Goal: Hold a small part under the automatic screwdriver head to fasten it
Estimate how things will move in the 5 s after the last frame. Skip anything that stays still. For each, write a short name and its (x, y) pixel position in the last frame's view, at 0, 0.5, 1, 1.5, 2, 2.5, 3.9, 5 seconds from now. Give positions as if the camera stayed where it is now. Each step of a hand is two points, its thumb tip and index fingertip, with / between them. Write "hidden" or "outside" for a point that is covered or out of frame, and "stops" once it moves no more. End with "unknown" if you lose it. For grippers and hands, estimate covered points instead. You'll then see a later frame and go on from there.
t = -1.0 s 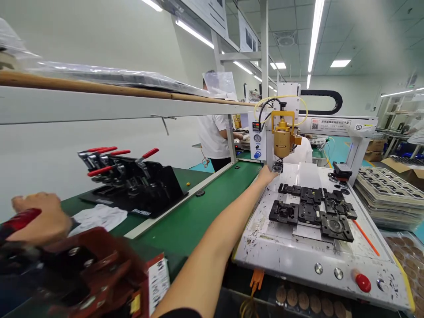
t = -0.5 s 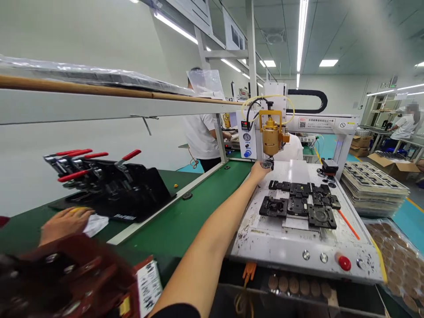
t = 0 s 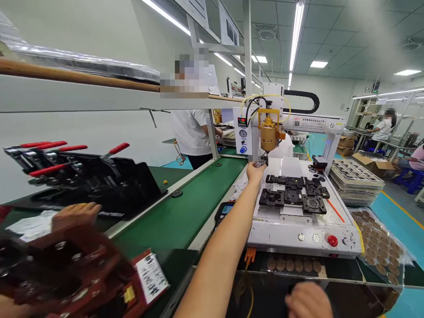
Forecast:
left hand: (266, 166)/(257, 162) (270, 164)/(263, 158) (271, 162)/(263, 156) (272, 160)/(264, 155) (271, 160)/(263, 155) (270, 160)/(262, 153) stops

